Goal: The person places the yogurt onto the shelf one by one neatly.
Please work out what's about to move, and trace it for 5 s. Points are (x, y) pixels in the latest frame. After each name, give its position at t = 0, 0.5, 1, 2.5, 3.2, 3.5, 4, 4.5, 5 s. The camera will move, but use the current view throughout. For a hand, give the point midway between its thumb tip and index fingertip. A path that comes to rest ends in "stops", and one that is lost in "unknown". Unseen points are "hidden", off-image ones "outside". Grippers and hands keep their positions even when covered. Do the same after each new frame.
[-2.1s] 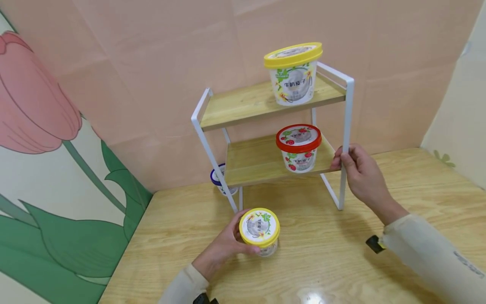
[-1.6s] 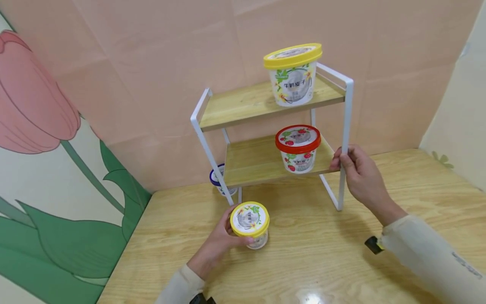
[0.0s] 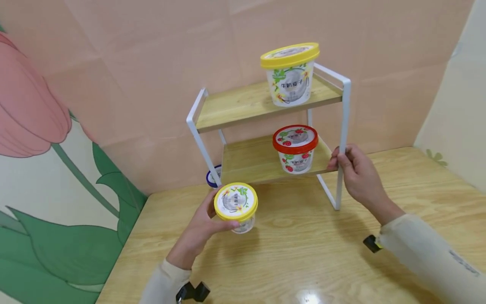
yogurt cup with yellow lid: (237, 208) (233, 202) (228, 193) (219, 156) (217, 141) (212, 136) (210, 103) (224, 101) (231, 92)
left hand: (240, 203) (238, 197) (234, 187) (222, 149) (219, 134) (213, 125) (207, 97) (220, 91) (228, 78)

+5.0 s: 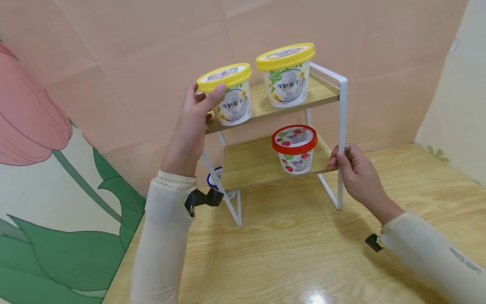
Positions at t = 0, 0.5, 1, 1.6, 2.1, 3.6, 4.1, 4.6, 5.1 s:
yogurt cup with blue lid: (218, 182) (218, 182) (218, 182) (218, 182) (218, 182) (219, 184) (219, 185) (221, 197) (219, 201)
left hand: (224, 81) (218, 76) (216, 79) (220, 121) (210, 161) (224, 179) (223, 180) (228, 188) (226, 193)

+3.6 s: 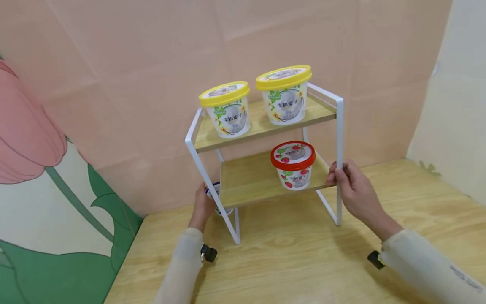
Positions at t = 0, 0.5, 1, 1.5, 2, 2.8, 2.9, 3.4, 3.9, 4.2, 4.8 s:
yogurt cup with blue lid: (219, 199) (218, 200) (220, 212) (218, 217) (216, 222) (214, 235) (214, 236) (217, 243) (227, 250) (235, 250) (240, 249)
left hand: (222, 194) (220, 194) (226, 202) (224, 208) (224, 215) (223, 229) (222, 230) (224, 245) (232, 256) (239, 259) (246, 259)

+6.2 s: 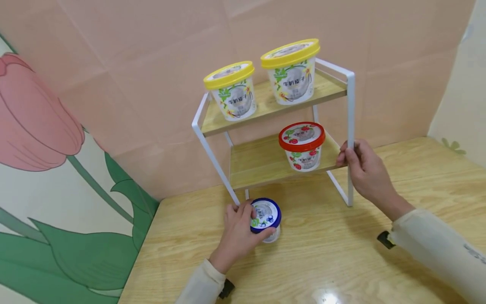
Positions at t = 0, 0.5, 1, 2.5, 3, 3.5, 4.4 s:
yogurt cup with blue lid: (265, 220) (268, 222) (277, 214) (279, 213) (281, 215) (281, 214) (275, 213)
left hand: (274, 224) (279, 217) (288, 208) (284, 208) (287, 210) (286, 208) (281, 207)

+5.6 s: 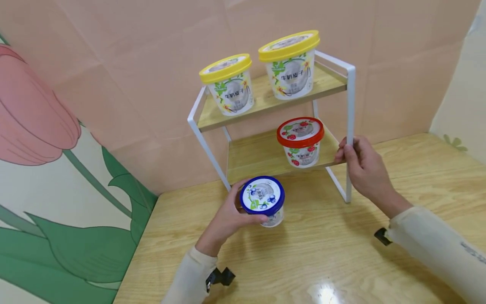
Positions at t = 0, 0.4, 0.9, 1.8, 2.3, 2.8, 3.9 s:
yogurt cup with blue lid: (264, 201) (258, 195) (255, 181) (252, 161) (252, 154) stops
left hand: (269, 196) (265, 189) (263, 175) (253, 154) (250, 148) (251, 147) unknown

